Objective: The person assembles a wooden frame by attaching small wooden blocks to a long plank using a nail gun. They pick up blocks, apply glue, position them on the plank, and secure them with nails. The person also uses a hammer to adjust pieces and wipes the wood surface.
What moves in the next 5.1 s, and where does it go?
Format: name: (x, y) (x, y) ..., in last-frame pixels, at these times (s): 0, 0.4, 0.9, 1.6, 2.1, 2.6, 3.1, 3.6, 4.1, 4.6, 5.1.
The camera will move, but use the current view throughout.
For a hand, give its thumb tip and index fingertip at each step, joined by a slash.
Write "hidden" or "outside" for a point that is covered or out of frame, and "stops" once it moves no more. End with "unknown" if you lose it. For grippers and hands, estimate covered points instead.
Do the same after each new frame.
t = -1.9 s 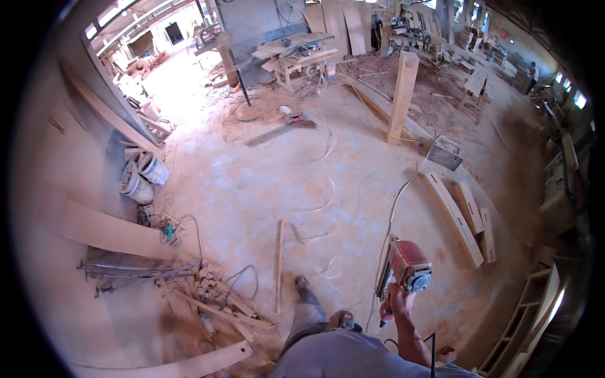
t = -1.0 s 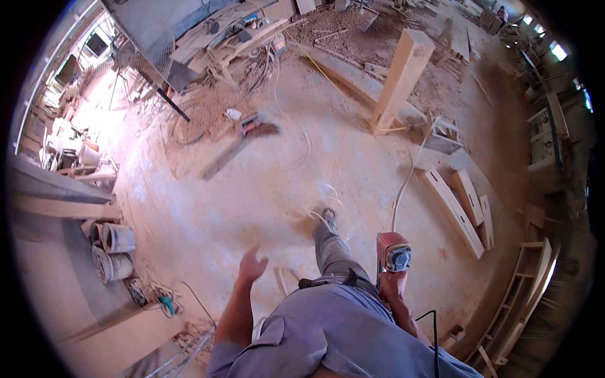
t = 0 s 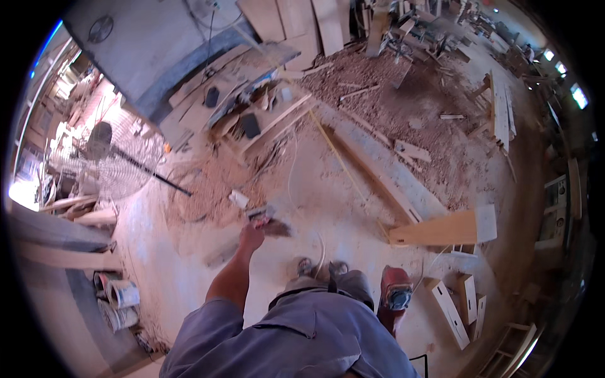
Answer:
red pneumatic nail gun: (394, 288) (397, 243) (390, 244) (371, 237) (391, 309) outside outside outside outside outside outside
gray strip of nails: hidden hidden (281, 93) (291, 94) (371, 158) (393, 346) (413, 366) outside outside outside hidden
left hand: (259, 234)/(255, 224) (292, 153)/(286, 150) (288, 101)/(281, 99) (290, 98)/(285, 101) (378, 151)/(384, 153) (383, 337)/(384, 341) (409, 366)/(401, 357) outside outside outside outside
right hand: (384, 302)/(388, 300) (387, 257)/(389, 256) (371, 252)/(374, 254) (347, 241)/(346, 245) (369, 294)/(363, 296) (346, 371)/(345, 377) outside outside outside outside outside

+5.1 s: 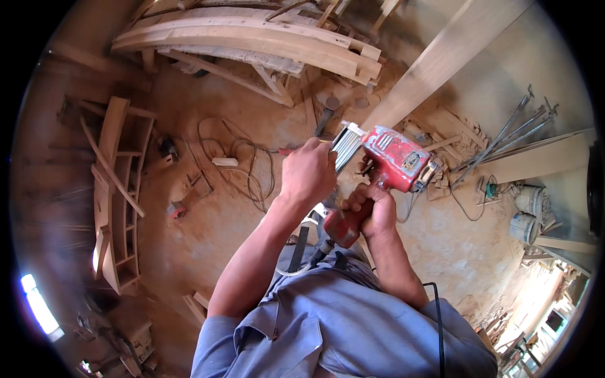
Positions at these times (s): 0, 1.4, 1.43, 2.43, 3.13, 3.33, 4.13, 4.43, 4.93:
red pneumatic nail gun: (383, 167) (372, 136) (378, 134) (405, 97) (394, 80) (395, 82) (403, 91) (402, 94) (397, 87)
left hand: (331, 157)/(326, 156) (275, 75)/(286, 78) (278, 70)/(290, 73) (332, 75)/(342, 48) (327, 68)/(340, 52) stops
right hand: (363, 188)/(362, 174) (342, 142)/(352, 122) (346, 139)/(357, 119) (382, 105)/(384, 109) (372, 86)/(372, 87) (372, 88)/(375, 90) (377, 93)/(382, 99) (376, 96)/(379, 101) (372, 91)/(371, 93)

